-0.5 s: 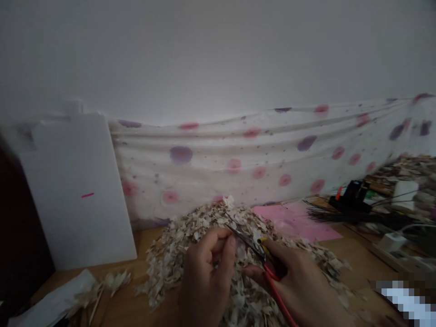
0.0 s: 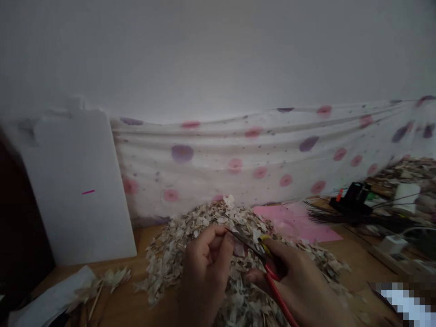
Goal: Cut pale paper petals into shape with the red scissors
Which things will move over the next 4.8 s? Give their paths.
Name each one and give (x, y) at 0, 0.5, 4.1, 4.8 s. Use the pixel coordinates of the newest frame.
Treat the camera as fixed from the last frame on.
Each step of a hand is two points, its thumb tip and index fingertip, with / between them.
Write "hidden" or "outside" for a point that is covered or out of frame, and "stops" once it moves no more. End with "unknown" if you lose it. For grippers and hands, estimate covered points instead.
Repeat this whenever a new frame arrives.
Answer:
red-handled scissors: (264, 263) (274, 253) (244, 255) (270, 253)
pale paper petal: (236, 245) (219, 223) (209, 222) (220, 241)
left hand: (233, 230)/(238, 238) (221, 220)/(217, 218) (205, 217)/(205, 223) (216, 231)/(215, 235)
right hand: (241, 269)/(269, 274) (253, 254)/(267, 274) (232, 291)/(238, 251) (230, 256)/(244, 260)

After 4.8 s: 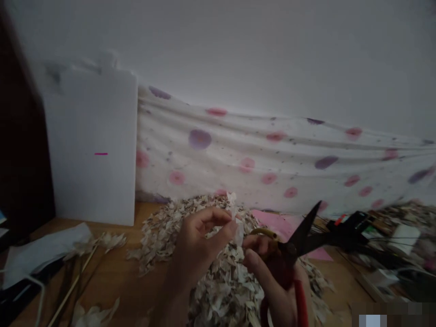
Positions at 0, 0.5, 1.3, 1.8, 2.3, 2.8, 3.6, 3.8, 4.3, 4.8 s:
red-handled scissors: (287, 255) (299, 256) (299, 254) (314, 253) (304, 255) (281, 255) (249, 255) (247, 254) (247, 252) (250, 250)
pale paper petal: (238, 232) (257, 239) (272, 264) (256, 234) (258, 234) (232, 210) (241, 221) (238, 221) (235, 221) (232, 221)
left hand: (235, 222)/(233, 225) (251, 236)/(251, 241) (267, 259)/(263, 260) (258, 233)/(247, 239) (263, 228)/(251, 229) (232, 204)/(224, 205) (243, 218)/(235, 216) (242, 216)/(235, 216) (238, 214)/(232, 214) (236, 210)/(228, 213)
right hand: (246, 248)/(255, 255) (257, 243)/(270, 257) (280, 270)/(273, 280) (269, 246)/(275, 250) (262, 241)/(275, 253) unknown

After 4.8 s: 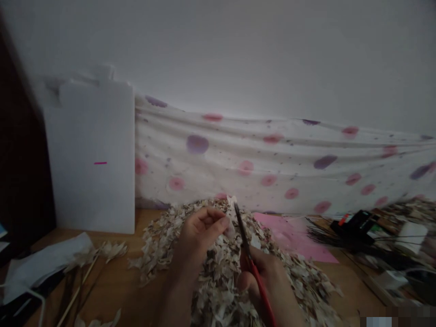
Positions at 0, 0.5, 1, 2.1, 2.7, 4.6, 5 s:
red-handled scissors: (249, 257) (239, 256) (238, 254) (241, 256) (243, 257) hidden (252, 262)
pale paper petal: (230, 228) (227, 216) (227, 212) (234, 217) (236, 219) (234, 223) (238, 230)
left hand: (232, 217)/(225, 219) (223, 207)/(221, 211) (224, 209)/(223, 206) (232, 215)/(228, 209) (235, 216)/(232, 211) (235, 221)/(231, 221) (239, 231)/(237, 227)
right hand: (243, 280)/(250, 278) (239, 294)/(219, 254) (237, 291)/(217, 266) (234, 283)/(224, 258) (235, 286)/(226, 261) unknown

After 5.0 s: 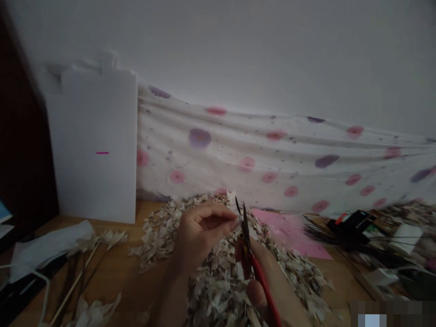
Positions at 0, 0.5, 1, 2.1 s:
red-handled scissors: (250, 253) (252, 253) (281, 244) (288, 249)
pale paper petal: (238, 221) (240, 224) (238, 221) (257, 233)
left hand: (239, 222)/(237, 218) (240, 222)/(239, 220) (240, 222)/(238, 214) (261, 234)/(253, 214)
right hand: (250, 287)/(236, 257) (247, 283)/(246, 267) (249, 239)/(262, 260) (259, 234)/(256, 240)

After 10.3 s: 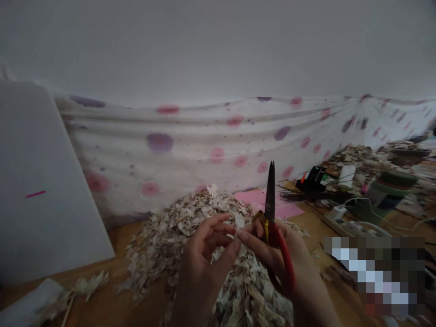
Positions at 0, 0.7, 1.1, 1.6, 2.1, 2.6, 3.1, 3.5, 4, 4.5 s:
red-handled scissors: (271, 230) (259, 224) (220, 243) (213, 249) (211, 248) (206, 248) (211, 249) (214, 250) (223, 252) (235, 249)
pale paper petal: (238, 229) (213, 223) (183, 216) (182, 217) (191, 218) (193, 217) (192, 219) (191, 221) (192, 226) (196, 228)
left hand: (238, 238)/(227, 216) (207, 219)/(206, 220) (178, 215)/(175, 211) (178, 219)/(177, 216) (188, 218)/(190, 214) (190, 218)/(190, 215) (189, 218)/(188, 216) (189, 221)/(185, 219) (190, 224)/(187, 222) (196, 224)/(190, 221)
right hand: (234, 235)/(258, 241) (252, 239)/(239, 223) (197, 261)/(199, 247) (193, 259)/(199, 251) (184, 297)/(199, 249) (188, 282)/(197, 251) (194, 288)/(215, 267) (203, 295)/(218, 268) (206, 289)/(231, 270) (215, 277)/(250, 264)

